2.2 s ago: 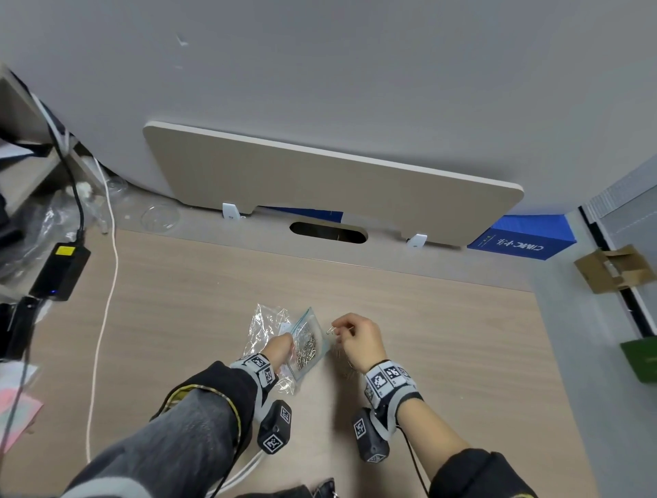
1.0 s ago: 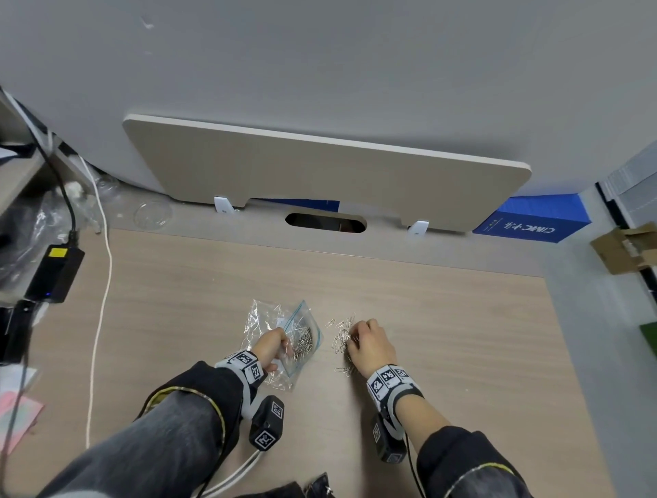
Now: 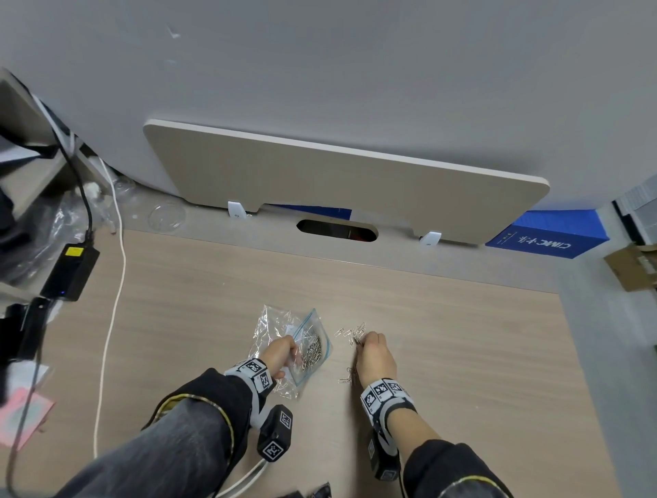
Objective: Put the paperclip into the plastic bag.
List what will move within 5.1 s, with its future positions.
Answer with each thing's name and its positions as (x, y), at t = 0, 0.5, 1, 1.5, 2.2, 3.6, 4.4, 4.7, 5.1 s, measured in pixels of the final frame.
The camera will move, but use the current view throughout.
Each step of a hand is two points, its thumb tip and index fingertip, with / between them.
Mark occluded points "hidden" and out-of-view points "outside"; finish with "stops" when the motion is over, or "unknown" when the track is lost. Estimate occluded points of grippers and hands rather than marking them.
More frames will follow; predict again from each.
bunch of silver paperclips: (354, 337) (341, 333) (317, 343) (337, 351) (362, 361) (359, 356) stops
right hand: (365, 350)/(365, 346) (342, 336)/(345, 338) (324, 341)/(313, 343) (351, 341)/(343, 326) (346, 378)/(378, 355) (375, 365)/(367, 365) (375, 354)/(379, 347) (356, 382)/(380, 364) (366, 373)/(369, 363)

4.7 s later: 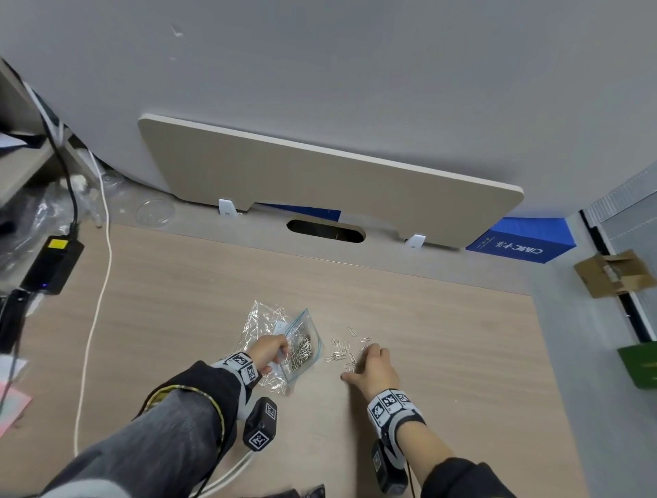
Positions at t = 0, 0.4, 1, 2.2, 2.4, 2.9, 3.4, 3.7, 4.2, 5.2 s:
bunch of silver paperclips: (348, 353) (345, 352) (347, 351) (338, 345) (345, 352) (345, 351) (338, 347) (308, 350) (341, 350) (336, 344)
right hand: (342, 377)/(365, 359) (352, 368)/(355, 359) (353, 363)/(360, 365) (342, 336)/(339, 343) (356, 375)/(366, 380) (349, 378)/(356, 374) (336, 356)/(341, 358) (309, 347)/(314, 352) (376, 353)/(370, 340) (342, 356)/(339, 352)

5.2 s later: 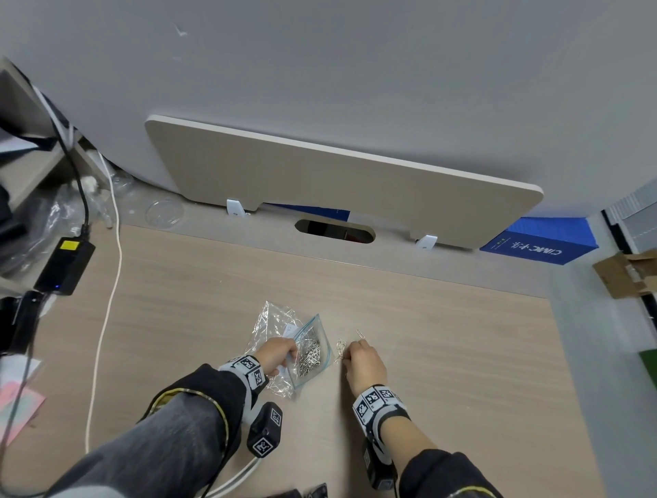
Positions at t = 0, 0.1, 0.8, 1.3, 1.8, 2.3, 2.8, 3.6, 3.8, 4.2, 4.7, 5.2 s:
bunch of silver paperclips: (345, 348) (345, 347) (318, 343) (339, 348) (338, 347) (327, 336) (335, 349) (346, 368) (346, 368) (346, 368) (345, 364) (314, 352)
right hand: (350, 360)/(348, 356) (351, 360)/(348, 357) (320, 337)/(322, 337) (339, 346)/(348, 354) (341, 348)/(341, 349) (327, 336)/(331, 340) (338, 348)/(339, 338) (361, 352)/(356, 351) (361, 367)/(363, 360) (358, 368)/(361, 371) (347, 363)/(350, 365) (315, 346)/(319, 346)

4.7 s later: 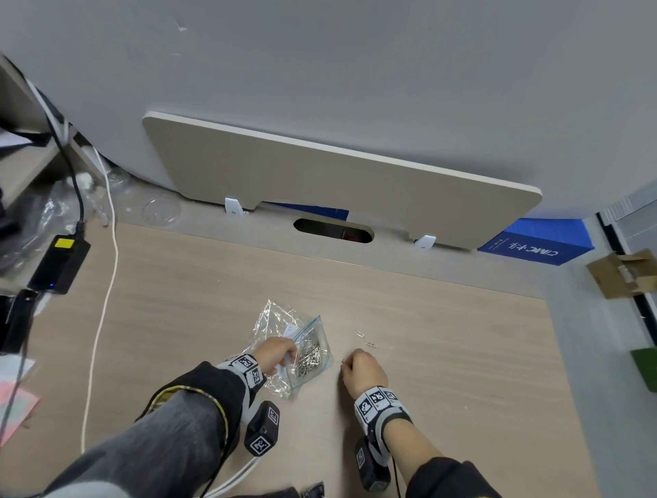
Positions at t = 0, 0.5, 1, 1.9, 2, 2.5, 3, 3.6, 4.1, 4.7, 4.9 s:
bunch of silver paperclips: (344, 363) (313, 352) hidden hidden hidden hidden hidden hidden hidden hidden hidden
right hand: (345, 362)/(349, 365) (314, 346)/(318, 347) (328, 354)/(329, 347) (327, 330)/(328, 332) (315, 341)/(316, 342) (364, 346)/(368, 337) (370, 350)/(370, 351) (364, 328)/(364, 328) (349, 364)/(351, 361) (350, 370)/(354, 372) (340, 375)/(351, 373)

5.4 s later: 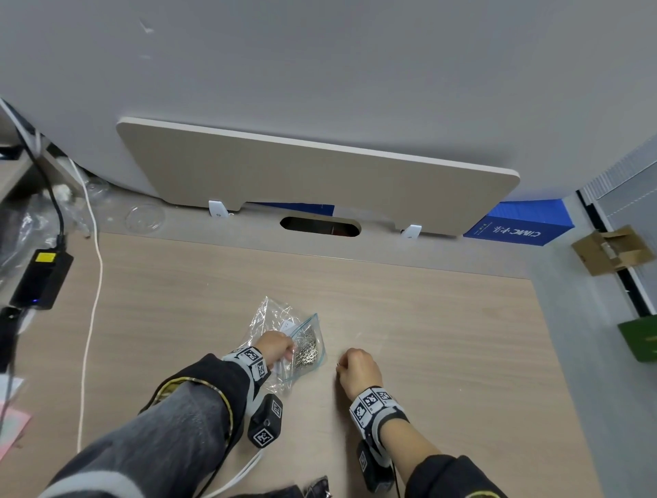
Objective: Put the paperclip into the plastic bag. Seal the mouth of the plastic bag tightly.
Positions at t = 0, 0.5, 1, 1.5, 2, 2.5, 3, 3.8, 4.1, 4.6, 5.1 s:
clear zip plastic bag: (287, 343) (287, 343) (287, 343) (288, 343) (304, 313) (332, 264) (389, 319) (349, 337) (351, 338) (363, 326) (363, 332)
left hand: (289, 345)/(292, 353) (289, 345)/(291, 353) (289, 345)/(291, 354) (288, 346)/(293, 354) (288, 300)/(288, 308) (309, 254)/(305, 267) (358, 316)/(364, 286) (361, 306)/(355, 310) (365, 309)/(357, 314) (323, 293)/(318, 300) (344, 312)/(336, 297)
right hand: (342, 364)/(343, 364) (342, 363)/(345, 362) (343, 332)/(353, 338) (325, 328)/(324, 338) (331, 295)/(335, 313) (363, 250)/(372, 264) (370, 284)/(379, 297) (385, 306)/(382, 311) (373, 309)/(378, 311) (400, 298)/(402, 302) (382, 305)/(382, 306)

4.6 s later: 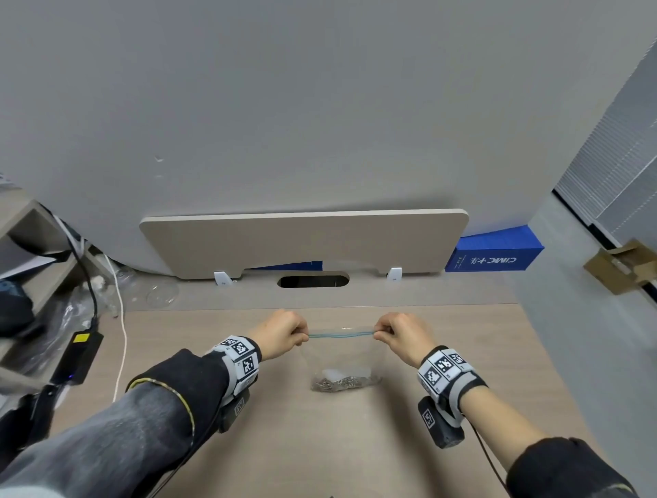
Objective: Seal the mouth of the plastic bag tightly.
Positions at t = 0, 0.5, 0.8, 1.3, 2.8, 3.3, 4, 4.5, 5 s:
left hand: (305, 335)/(302, 342) (323, 349)/(317, 338) (326, 343)/(320, 341) (345, 344)/(341, 348) (352, 346)/(347, 347) (316, 334)/(314, 336) (329, 344)/(326, 345) (332, 342)/(327, 344) (330, 337)/(328, 340)
right hand: (373, 331)/(377, 334) (357, 339)/(359, 340) (369, 340)/(373, 342) (363, 344)/(364, 345) (356, 345)/(361, 346) (382, 324)/(385, 329) (338, 338)/(342, 340) (337, 340)/(345, 343) (347, 325)/(348, 333)

